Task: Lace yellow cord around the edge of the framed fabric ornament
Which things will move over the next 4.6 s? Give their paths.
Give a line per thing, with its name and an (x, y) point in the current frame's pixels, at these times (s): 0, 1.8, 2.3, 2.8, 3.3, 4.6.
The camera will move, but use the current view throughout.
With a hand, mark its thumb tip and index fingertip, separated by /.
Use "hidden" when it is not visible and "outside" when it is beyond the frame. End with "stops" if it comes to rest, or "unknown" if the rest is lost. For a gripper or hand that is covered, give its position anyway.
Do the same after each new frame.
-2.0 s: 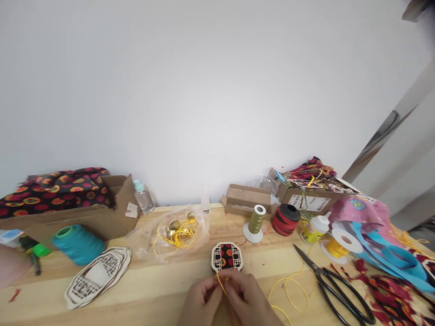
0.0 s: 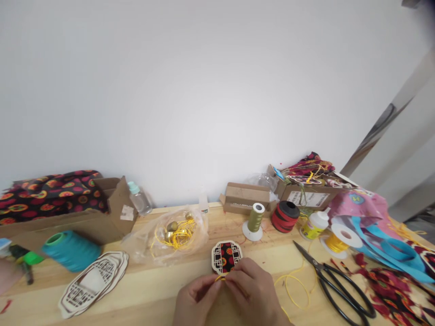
long yellow cord: (290, 285) (267, 298) (302, 290) (299, 285) (293, 275) (296, 291)
left hand: (223, 282)/(226, 276) (224, 289)/(220, 283) (229, 307)/(218, 311) (223, 291)/(219, 296) (229, 278)/(228, 290) (236, 278)/(240, 275)

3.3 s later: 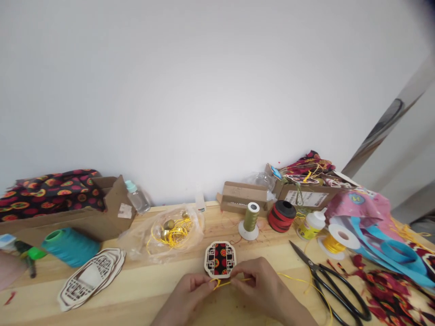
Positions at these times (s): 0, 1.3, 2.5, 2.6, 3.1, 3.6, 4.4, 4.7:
long yellow cord: (285, 276) (287, 292) stops
left hand: (221, 278)/(220, 289) (227, 278)/(233, 275) (227, 278)/(229, 294) (227, 277)/(231, 290) (227, 272)/(228, 293) (226, 275)/(228, 292) (229, 278)/(228, 302) (229, 278)/(220, 305)
right hand: (239, 280)/(232, 283) (230, 271)/(223, 275) (231, 267)/(227, 276) (230, 266)/(227, 277) (229, 270)/(225, 279) (228, 268)/(224, 278) (229, 265)/(225, 274) (231, 265)/(228, 273)

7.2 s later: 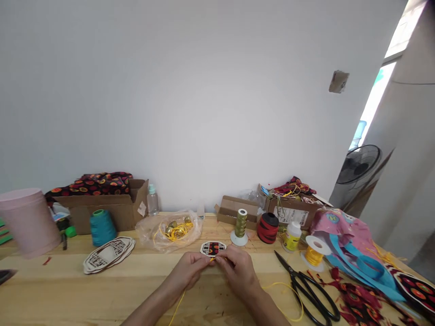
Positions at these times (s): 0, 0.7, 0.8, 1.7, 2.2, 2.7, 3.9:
long yellow cord: (272, 284) (272, 291) (274, 290) (261, 290) (260, 289) (213, 260) (233, 263)
left hand: (211, 255)/(214, 266) (214, 263)/(216, 274) (215, 264)/(216, 274) (214, 265)/(218, 282) (213, 263)/(218, 273) (210, 261)/(214, 270) unknown

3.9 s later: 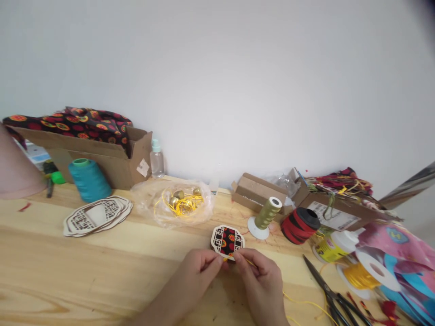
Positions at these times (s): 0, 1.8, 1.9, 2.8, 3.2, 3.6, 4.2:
long yellow cord: (258, 270) (254, 265) (255, 266) (244, 265) (224, 264) (226, 279) (224, 260)
right hand: (236, 255)/(231, 261) (237, 254)/(231, 258) (238, 253)/(232, 258) (243, 253)/(231, 262) (224, 271)/(217, 257) (229, 268)/(219, 269) (233, 269)/(222, 269)

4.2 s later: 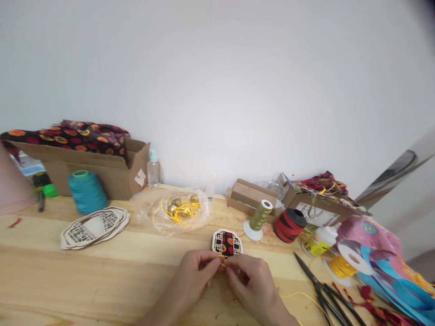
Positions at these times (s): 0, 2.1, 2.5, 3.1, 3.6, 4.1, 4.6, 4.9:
long yellow cord: (224, 261) (258, 282) (243, 304) (218, 282) (221, 280) stops
olive green thread spool: (259, 218) (259, 218) (259, 218) (259, 218) (259, 218) (259, 217) (256, 216) (274, 229)
left hand: (224, 257)/(226, 265) (221, 264)/(218, 262) unknown

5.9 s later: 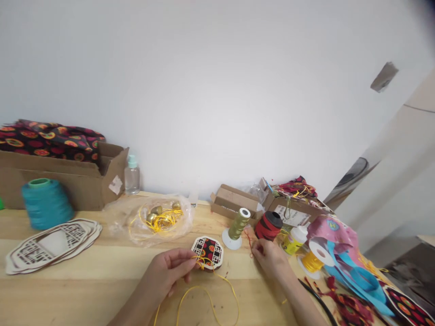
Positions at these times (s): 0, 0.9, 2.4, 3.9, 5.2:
long yellow cord: (204, 290) (207, 293) (227, 320) (224, 318) (243, 273)
black scissors: (309, 291) (309, 291) (302, 299) (303, 295) (303, 295)
thin red thread: (250, 243) (288, 236) (268, 259) stops
left hand: (200, 260)/(197, 258) (199, 260)/(196, 258) (202, 269)/(200, 266) (204, 273)/(200, 271) (207, 296)/(208, 300)
right hand: (259, 250)/(258, 257) (298, 236)/(296, 240) (309, 305)/(306, 292) (236, 319)/(234, 300) (243, 245)/(235, 257)

